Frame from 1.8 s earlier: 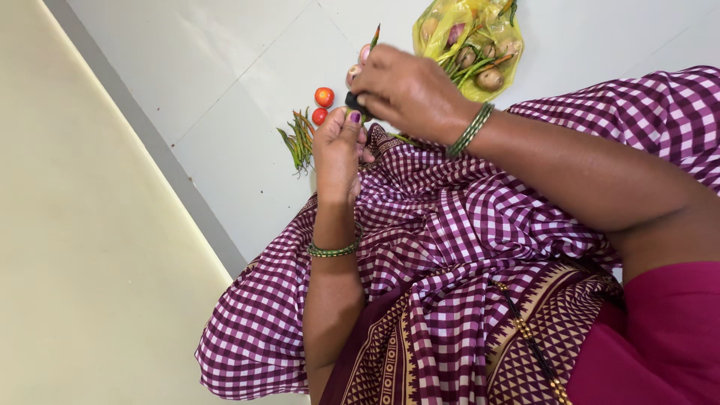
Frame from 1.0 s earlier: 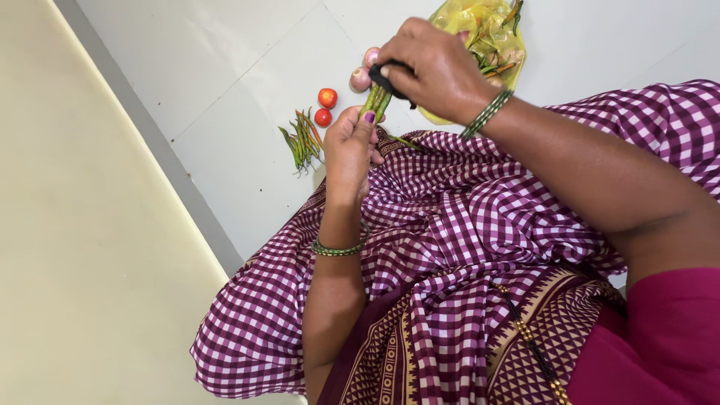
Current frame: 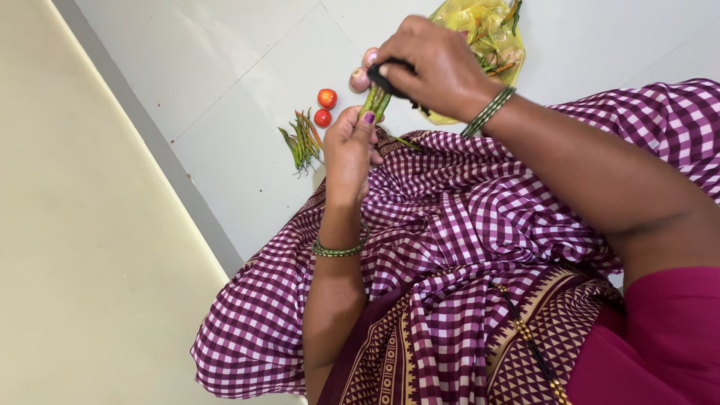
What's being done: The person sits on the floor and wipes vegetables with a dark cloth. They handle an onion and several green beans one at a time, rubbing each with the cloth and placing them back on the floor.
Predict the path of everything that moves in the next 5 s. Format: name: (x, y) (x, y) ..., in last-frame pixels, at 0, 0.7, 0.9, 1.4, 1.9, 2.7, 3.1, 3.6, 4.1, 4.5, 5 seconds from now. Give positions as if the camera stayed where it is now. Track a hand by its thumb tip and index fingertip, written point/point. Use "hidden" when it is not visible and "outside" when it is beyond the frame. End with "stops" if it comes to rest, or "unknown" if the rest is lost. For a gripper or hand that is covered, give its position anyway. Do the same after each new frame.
dark cloth: (384, 79) (383, 83) (361, 102) (400, 90) hidden hidden (414, 42) (388, 69) (371, 92) (363, 97) (367, 103)
bunch of green beans: (377, 99) (378, 101) (372, 112) (378, 82) (372, 78) (362, 76) (365, 78) (381, 94) (374, 104) (366, 108) (369, 109)
left hand: (368, 114)/(382, 116) (369, 114)/(382, 115) (365, 113)/(377, 113) (364, 110)/(377, 109) (357, 109)/(370, 108) (350, 109)/(363, 108) (354, 109)/(366, 111) (372, 114)/(385, 111) stops
right hand: (385, 70)/(377, 56) (385, 74)/(377, 61) (370, 100)/(361, 84) (403, 87)/(399, 78) (408, 151)/(390, 148) (458, 46)/(451, 35) (403, 27)/(393, 12) (401, 61)/(375, 56) (388, 82)/(360, 79) (380, 105)/(355, 98) (378, 99)/(357, 93)

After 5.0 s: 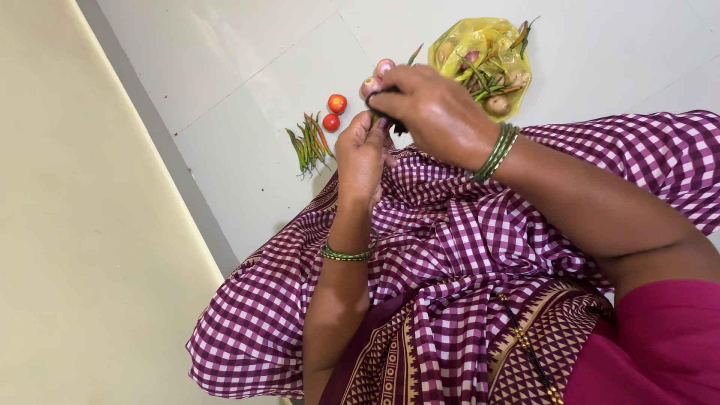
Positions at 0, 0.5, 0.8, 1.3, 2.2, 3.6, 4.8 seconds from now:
dark cloth: (382, 110) (385, 99) (387, 87) (377, 98) (450, 37) (408, 110) (412, 104)
bunch of green beans: (380, 116) (386, 111) (389, 106) (380, 113) (392, 84) (391, 91) (389, 91)
right hand: (393, 107)/(373, 99) (395, 97)/(377, 89) (397, 84)/(383, 77) (388, 100)/(374, 93) (449, 32)/(443, 13) (405, 91)/(383, 76) (407, 83)/(387, 68)

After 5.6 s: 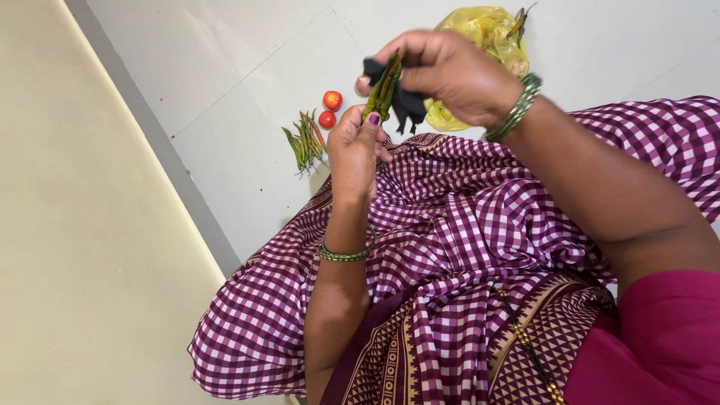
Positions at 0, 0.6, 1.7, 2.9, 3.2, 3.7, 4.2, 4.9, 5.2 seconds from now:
dark cloth: (405, 99) (402, 108) (404, 102) (401, 110) (413, 92) (414, 92) (366, 104) (354, 105) (387, 71)
right hand: (398, 83)/(376, 68) (393, 87)/(374, 71) (398, 83)/(375, 68) (389, 90)/(368, 78) (408, 70)/(386, 53) (410, 64)/(392, 47) (393, 103)/(365, 86) (384, 116)/(360, 104) (401, 74)/(392, 63)

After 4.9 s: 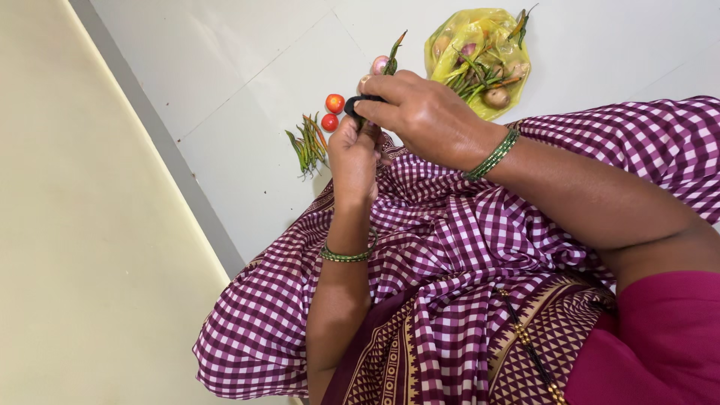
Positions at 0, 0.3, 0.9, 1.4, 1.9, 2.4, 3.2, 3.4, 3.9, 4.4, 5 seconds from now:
dark cloth: (356, 106) (388, 71) (387, 81) (384, 88) (374, 99) (362, 100) (389, 87) (387, 94) (401, 83) (389, 88) (389, 83)
bunch of green beans: (381, 85) (383, 100) (382, 103) (381, 106) (377, 115) (382, 89) (386, 108) stops
left hand: (372, 116)/(381, 116) (378, 116)/(387, 112) (379, 117)/(388, 113) (380, 119)/(389, 113) (378, 119)/(386, 112) (377, 118)/(385, 115) (384, 122)/(393, 116) stops
right hand: (385, 116)/(361, 104) (402, 74)/(393, 64) (399, 80)/(387, 66) (389, 90)/(379, 83) (379, 96)/(371, 89) (380, 113)/(368, 107) (396, 81)/(385, 74) (392, 88)/(382, 79) (405, 74)/(396, 63) (391, 92)/(384, 81) (393, 85)/(386, 77)

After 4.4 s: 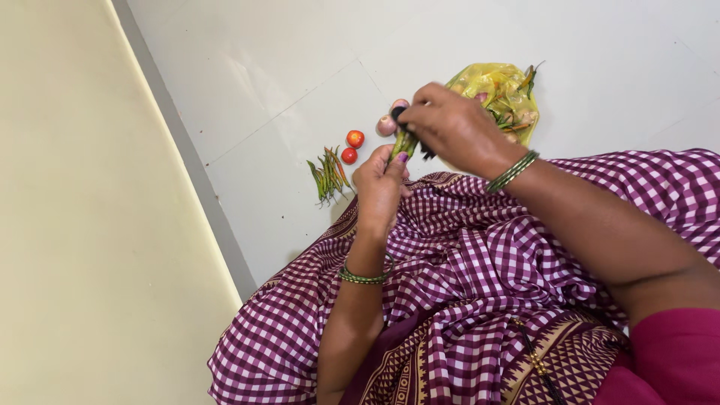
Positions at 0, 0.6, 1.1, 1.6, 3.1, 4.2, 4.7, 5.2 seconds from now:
dark cloth: (407, 124) (408, 120) (407, 132) (403, 138) (437, 149) (385, 138) (382, 138) (394, 119)
bunch of green beans: (406, 139) (405, 139) (402, 146) (400, 151) (418, 129) (396, 108) (397, 109) (397, 135)
left hand: (402, 155)/(410, 150) (402, 156)/(409, 148) (403, 155)/(409, 147) (401, 158)/(410, 151) (404, 155)/(416, 160) (391, 145)/(396, 140) (395, 147)/(399, 139) (400, 149)/(400, 135)
right hand: (409, 127)/(403, 118) (411, 121)/(405, 114) (405, 131)/(398, 123) (405, 141)/(397, 130) (417, 145)/(407, 138) (396, 143)/(390, 132) (389, 146)/(386, 140) (398, 123)/(393, 115)

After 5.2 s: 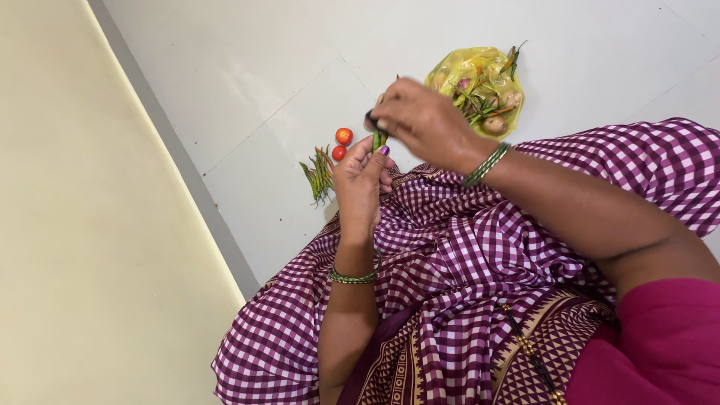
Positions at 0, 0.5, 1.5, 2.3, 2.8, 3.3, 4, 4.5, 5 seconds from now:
dark cloth: (372, 120) (388, 117) (384, 123) (406, 110) (405, 111) (391, 117) (406, 118) (406, 121) (381, 117)
bunch of green beans: (379, 135) (383, 132) (384, 134) (390, 117) (388, 114) (381, 114) (392, 119) (394, 121) (388, 127)
left hand: (383, 149)/(382, 135) (385, 149)/(387, 136) (387, 147)/(390, 134) (392, 139)/(393, 124) (393, 136)/(397, 122) (389, 136)/(393, 123) (396, 136)/(398, 127) (398, 139)/(399, 129) (393, 139)/(396, 135)
right hand: (377, 124)/(372, 116) (389, 112)/(382, 100) (384, 120)/(377, 110) (401, 98)/(394, 88) (402, 95)/(392, 85) (387, 108)/(379, 100) (396, 98)/(389, 92) (392, 100)/(386, 94) (383, 120)/(373, 112)

